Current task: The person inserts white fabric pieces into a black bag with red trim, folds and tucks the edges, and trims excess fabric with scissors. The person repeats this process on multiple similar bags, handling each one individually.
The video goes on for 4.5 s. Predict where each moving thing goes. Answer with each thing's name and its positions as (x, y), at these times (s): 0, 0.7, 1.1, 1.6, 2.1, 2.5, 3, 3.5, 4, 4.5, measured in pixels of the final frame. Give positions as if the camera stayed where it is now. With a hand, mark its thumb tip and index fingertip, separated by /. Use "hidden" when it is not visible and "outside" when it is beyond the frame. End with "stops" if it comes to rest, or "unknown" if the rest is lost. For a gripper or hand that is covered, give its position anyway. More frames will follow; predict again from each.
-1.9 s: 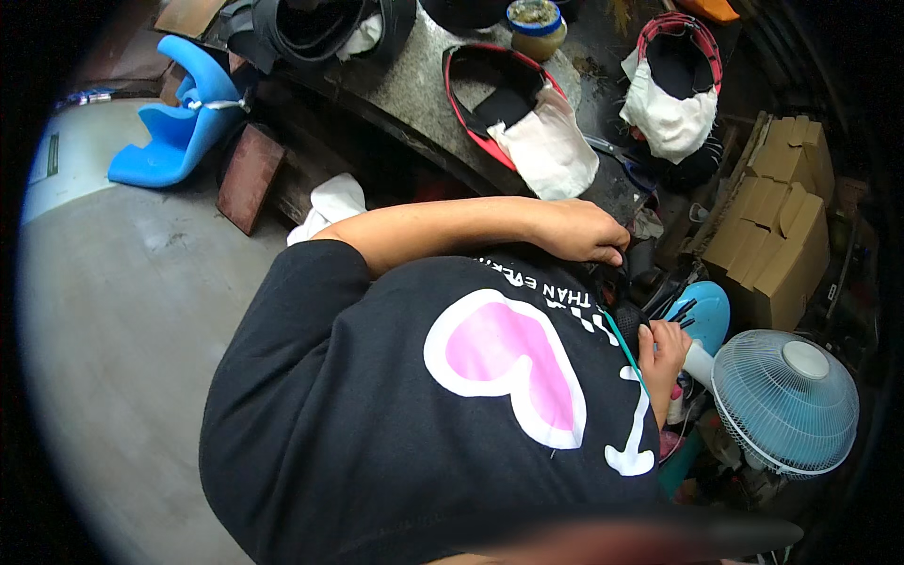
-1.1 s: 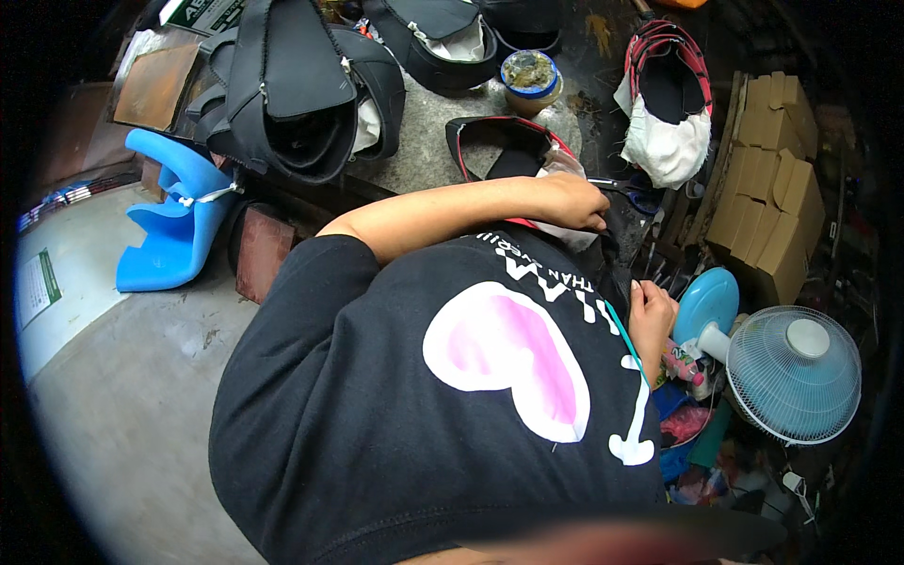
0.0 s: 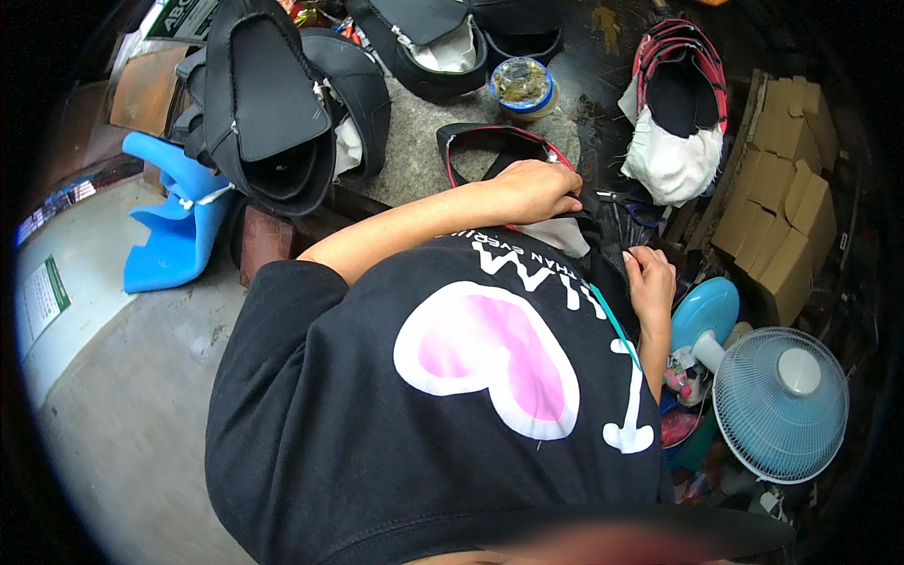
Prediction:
black bag with red trim and white lining: (508, 155) (508, 155) (508, 155) (508, 155) (508, 155) (508, 155) (542, 156) (583, 180) (566, 178) (525, 138)
glue jar with blue rim: (524, 89) (524, 89) (536, 87) (537, 74) (564, 76) (589, 80) stops
left hand: (575, 210)/(569, 195) (503, 132)/(502, 115) (549, 125)/(525, 57) (544, 106)/(563, 71) (594, 99)/(623, 73) (601, 99)/(626, 56) (498, 79)/(506, 67) (520, 62)/(538, 52) (521, 148)/(519, 94) (476, 144)/(448, 77)
right hand: (625, 256)/(630, 254) (624, 246)/(625, 239) (635, 221)/(623, 217) (629, 219)/(626, 215) (610, 209)/(619, 216) (626, 195)/(621, 195) (609, 213)/(610, 208) (625, 195)/(618, 185) (609, 178)/(618, 141) (573, 143)/(583, 102)

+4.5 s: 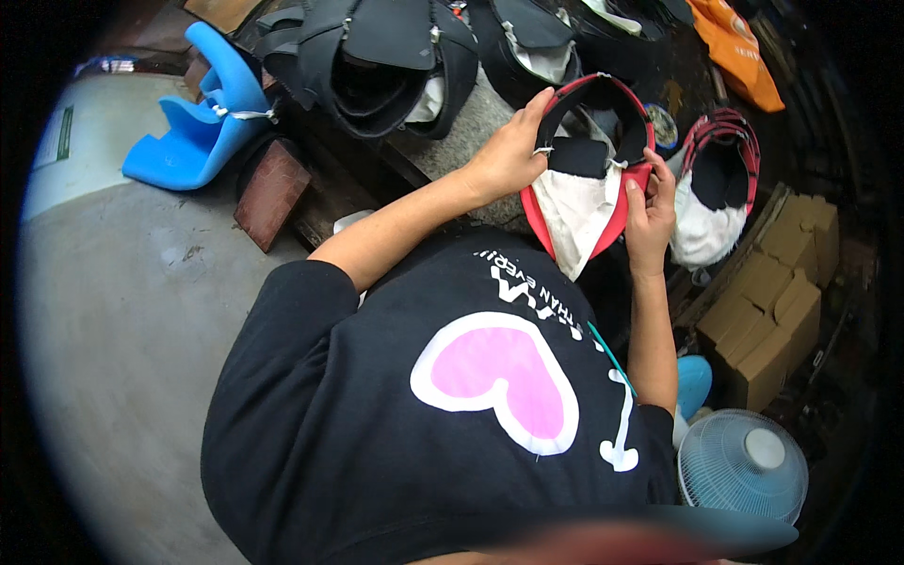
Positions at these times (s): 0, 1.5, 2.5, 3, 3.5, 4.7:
black bag with red trim and white lining: (586, 167) (587, 146) (558, 170) (531, 144) (555, 162) (569, 157)
left hand: (547, 152)/(548, 85) (506, 124)/(492, 91) (532, 174)/(549, 145) (513, 195)/(530, 169) (523, 186)/(527, 179) (569, 277)/(583, 274)
right hand: (629, 182)/(648, 150) (646, 148)/(658, 137) (599, 154)/(596, 132) (538, 205)/(530, 194) (565, 187)/(562, 168) (593, 187)/(587, 173)

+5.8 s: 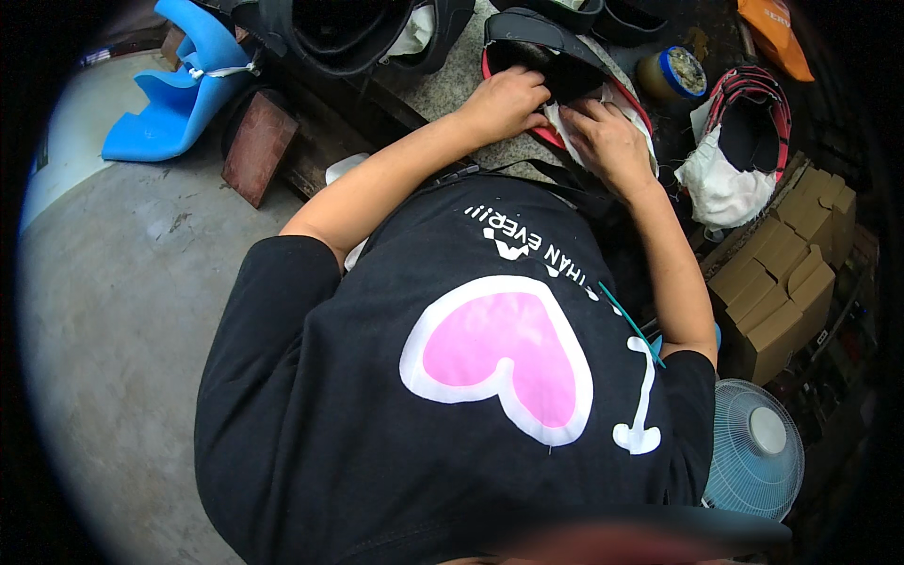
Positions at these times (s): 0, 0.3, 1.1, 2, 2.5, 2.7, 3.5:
black bag with red trim and white lining: (565, 85) (568, 84) (566, 85) (563, 89) (537, 76) (540, 77) (544, 93)
left hand: (539, 121)/(544, 98) (533, 103)/(530, 93) (536, 118)/(538, 105) (562, 135)/(567, 125) (559, 114)/(568, 105) (556, 108)/(571, 99) (577, 82)/(578, 61)
right hand: (575, 133)/(566, 113) (570, 143)/(556, 119) (561, 145)/(547, 115) (615, 111)/(636, 69) (580, 100)/(580, 82) (590, 90)/(605, 77) (594, 92)/(599, 83)

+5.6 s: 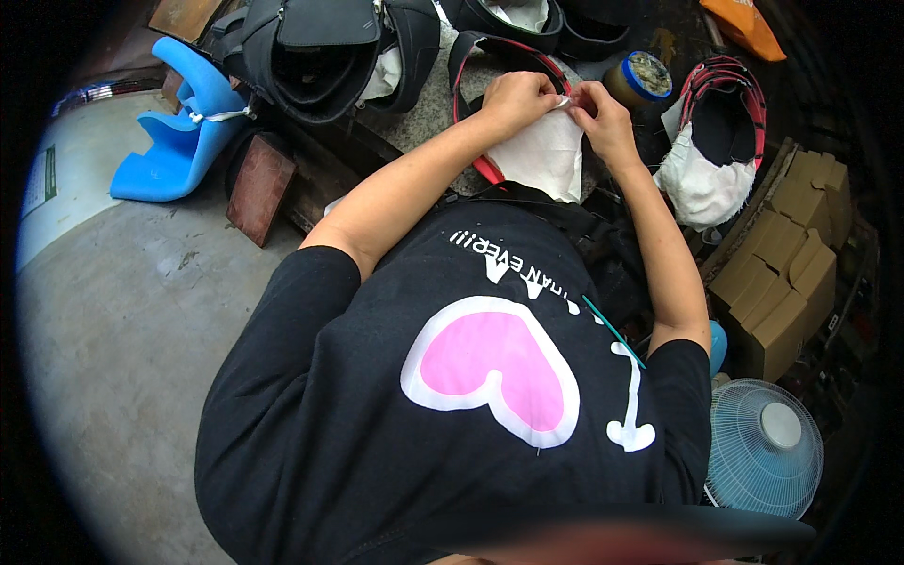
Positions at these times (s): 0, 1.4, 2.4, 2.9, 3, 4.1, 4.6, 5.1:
left hand: (560, 101)/(550, 93) (548, 99)/(551, 86) (549, 87)/(544, 82) (560, 106)/(550, 92) (561, 107)/(549, 90) (548, 102)/(548, 90) (546, 121)/(554, 109) (631, 100)/(644, 70)
right hand: (567, 107)/(574, 92) (577, 105)/(582, 98) (576, 105)/(579, 96) (567, 92)/(571, 87) (568, 91)/(571, 86) (576, 89)/(591, 91) (571, 97)/(581, 92) (660, 103)/(692, 78)

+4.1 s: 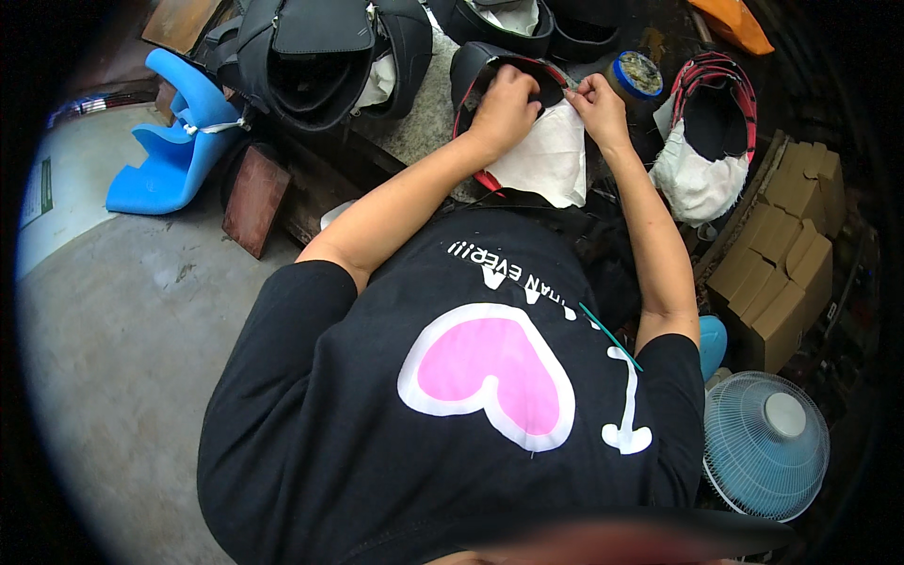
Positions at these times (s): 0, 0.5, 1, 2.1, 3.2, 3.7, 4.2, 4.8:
left hand: (538, 104)/(538, 92) (537, 123)/(544, 111) (620, 99)/(632, 69) (645, 90)/(644, 54) (549, 93)/(545, 87) (543, 86)/(542, 74) (537, 79)/(543, 72) (542, 83)/(551, 76)
right hand: (566, 90)/(581, 92) (561, 99)/(571, 93) (650, 100)/(681, 74) (657, 114)/(648, 103) (584, 125)/(572, 99) (550, 141)/(552, 101) (557, 119)/(559, 89) (588, 121)/(604, 105)

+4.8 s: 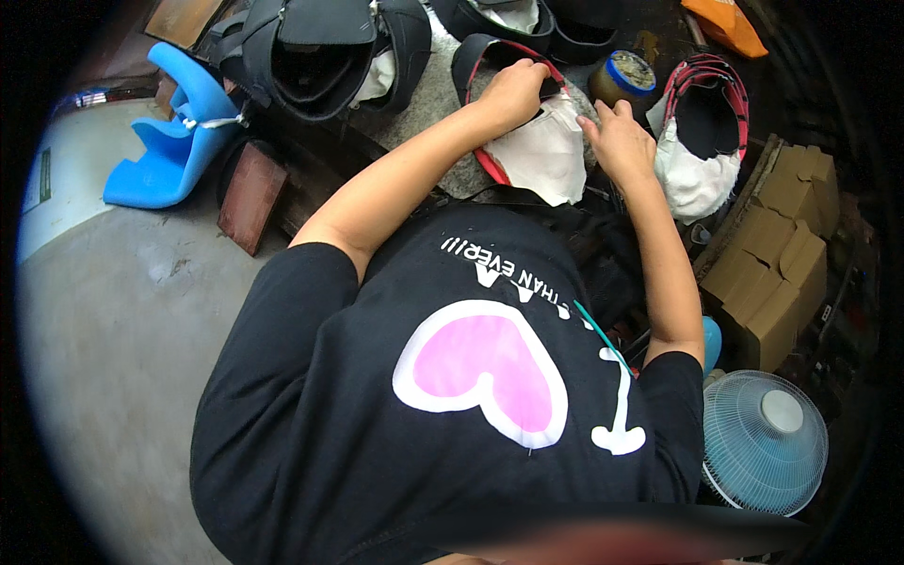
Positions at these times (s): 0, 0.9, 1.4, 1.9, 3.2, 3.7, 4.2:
black bag with red trim and white lining: (523, 121) (514, 129) (514, 129) (535, 115) (536, 106) stops
left hand: (536, 83)/(545, 76) (634, 77)/(630, 50) (620, 85)/(633, 57) (495, 110)/(505, 99) (501, 123)/(501, 115) (492, 122)/(495, 118) (490, 127)/(492, 125)
right hand: (581, 120)/(597, 104) (644, 103)/(636, 95) (665, 113)/(646, 92) (591, 100)/(611, 50) (548, 161)/(526, 140) (524, 162)/(518, 133) (530, 158)/(528, 147)

